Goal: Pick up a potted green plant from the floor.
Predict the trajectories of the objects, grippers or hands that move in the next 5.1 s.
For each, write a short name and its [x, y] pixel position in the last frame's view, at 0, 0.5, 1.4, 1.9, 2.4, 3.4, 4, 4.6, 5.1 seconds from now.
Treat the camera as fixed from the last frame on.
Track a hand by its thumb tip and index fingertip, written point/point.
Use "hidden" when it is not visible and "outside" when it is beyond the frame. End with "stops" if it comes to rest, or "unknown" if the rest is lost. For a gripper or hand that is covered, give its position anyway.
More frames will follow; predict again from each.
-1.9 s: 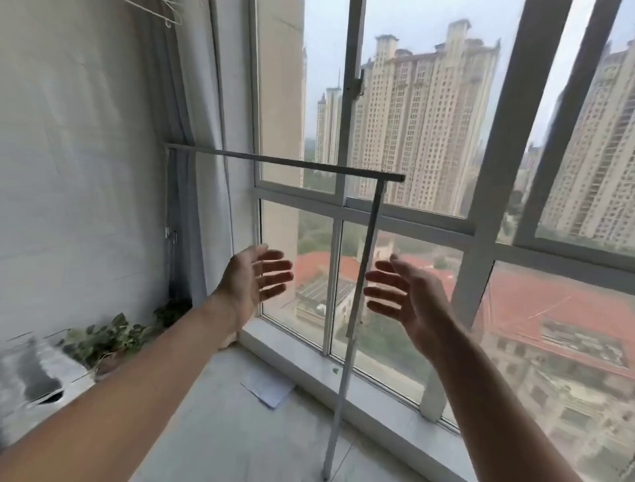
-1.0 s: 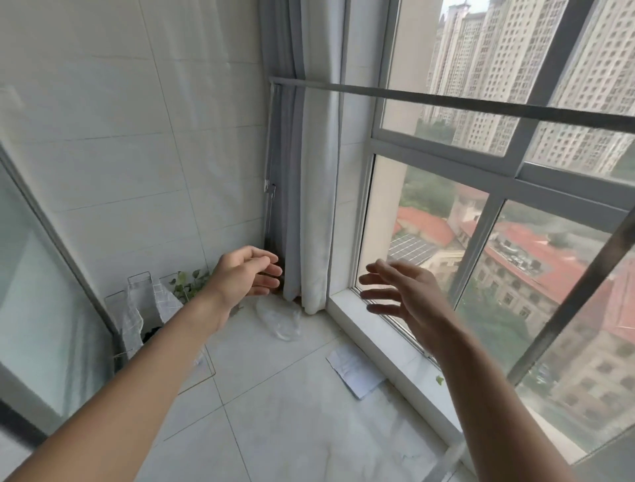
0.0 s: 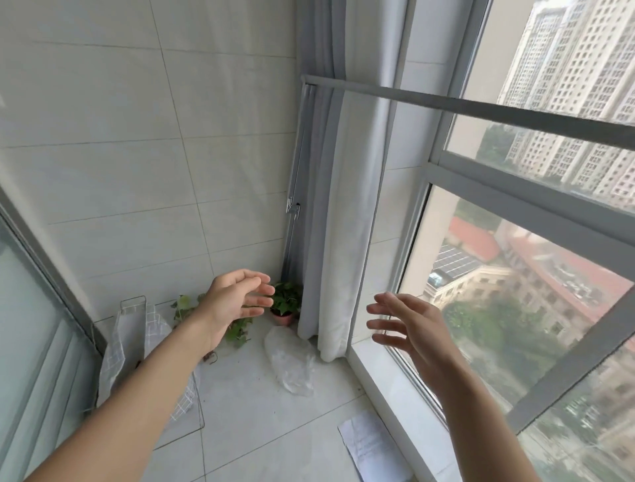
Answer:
left hand: [256, 281]/[268, 283] [234, 245]/[243, 247] [257, 214]/[263, 215] [266, 211]/[271, 213] [253, 222]/[256, 224] [276, 306]/[278, 308] [272, 316]/[273, 317] [275, 320]/[277, 318] [277, 316]/[274, 309]
right hand: [383, 294]/[375, 300] [335, 238]/[330, 246] [328, 195]/[323, 204] [326, 194]/[323, 201] [307, 209]/[303, 213] [294, 295]/[292, 297] [294, 309]/[292, 309] [293, 315]/[292, 314] [289, 314]/[288, 309]

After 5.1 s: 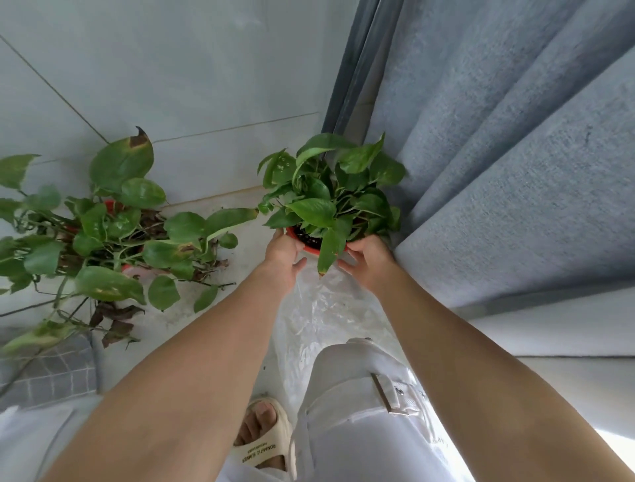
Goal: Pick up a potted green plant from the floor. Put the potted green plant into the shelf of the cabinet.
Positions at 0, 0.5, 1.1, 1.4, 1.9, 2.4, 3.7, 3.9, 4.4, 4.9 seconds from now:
leafy green plant in red pot: [328, 207] [315, 207] [299, 151] [270, 98] outside outside hidden outside outside hidden
left hand: [302, 252]/[296, 223] [291, 260]/[295, 232] [249, 202]/[271, 175] [200, 149]/[234, 125] [47, 37]/outside outside unknown
right hand: [341, 253]/[339, 234] [346, 250]/[348, 241] [344, 198]/[343, 181] [334, 148]/[322, 115] [331, 70]/outside outside outside outside [184, 0]/[96, 26] unknown

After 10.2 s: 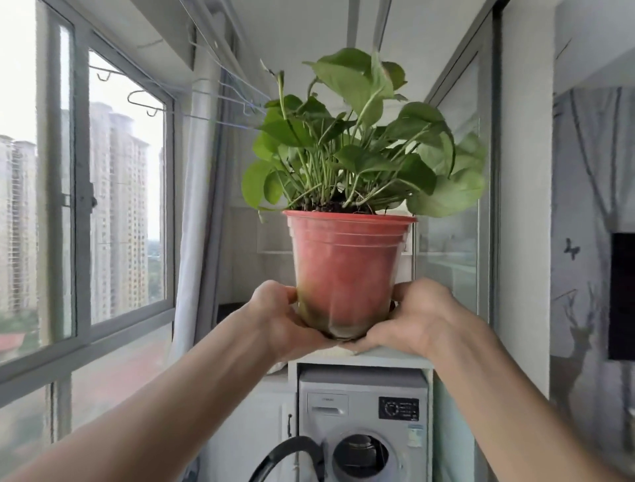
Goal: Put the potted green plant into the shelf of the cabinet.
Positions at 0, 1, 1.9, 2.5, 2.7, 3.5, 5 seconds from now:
leafy green plant in red pot: [350, 205] [323, 223] [330, 224] [336, 229] [338, 224] [351, 220] [317, 230]
left hand: [313, 297]/[357, 298] [305, 267]/[325, 268] [322, 257]/[335, 257] [327, 257]/[339, 256] [332, 251]/[344, 249] [342, 245]/[353, 245] [309, 251]/[316, 248]
right hand: [382, 309]/[345, 296] [341, 269]/[325, 269] [343, 254]/[332, 256] [347, 256]/[339, 257] [351, 249]/[345, 251] [361, 243]/[354, 245] [316, 248]/[320, 240]

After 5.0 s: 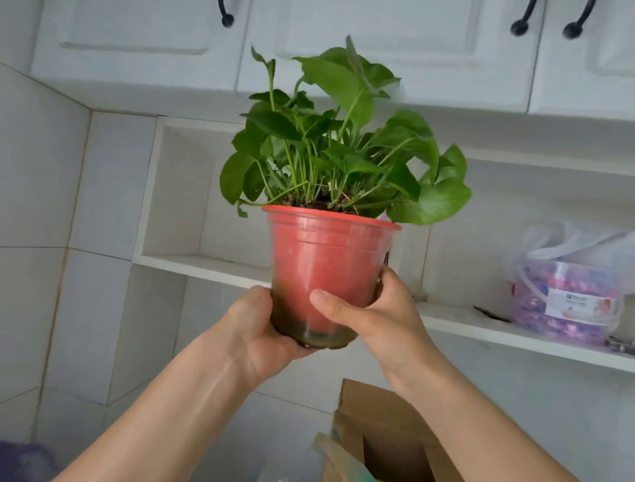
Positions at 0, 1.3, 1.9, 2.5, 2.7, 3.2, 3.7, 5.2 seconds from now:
leafy green plant in red pot: [333, 204] [303, 200] [290, 199] [264, 196] [256, 195] [226, 191] [216, 191] [221, 194]
left hand: [283, 296]/[316, 291] [279, 234]/[271, 244] [302, 244]/[262, 234] [277, 241]/[236, 229] [269, 240]/[229, 227] [242, 234]/[193, 220] [233, 235]/[185, 221] [182, 272]/[180, 259]
right hand: [312, 301]/[343, 257] [285, 254]/[316, 239] [276, 290]/[318, 234] [277, 292]/[300, 275] [277, 292]/[300, 276] [277, 291]/[299, 275] [278, 291]/[298, 273] [314, 314]/[324, 261]

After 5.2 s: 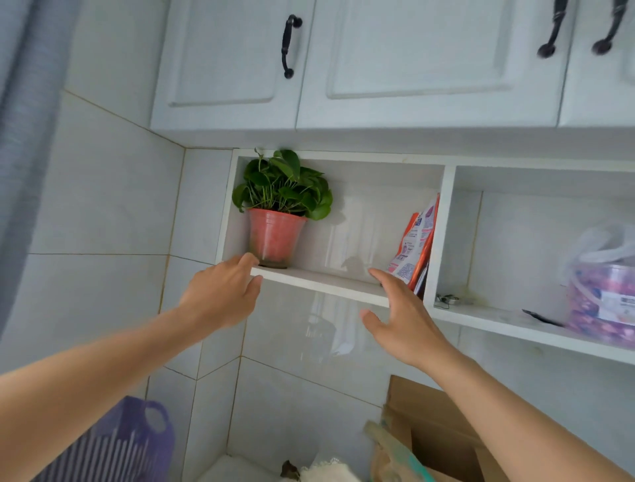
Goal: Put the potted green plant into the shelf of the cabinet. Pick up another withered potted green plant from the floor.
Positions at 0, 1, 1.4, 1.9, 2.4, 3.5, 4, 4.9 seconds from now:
left hand: [259, 272]/[256, 262] outside unknown
right hand: [362, 308]/[369, 265] outside unknown

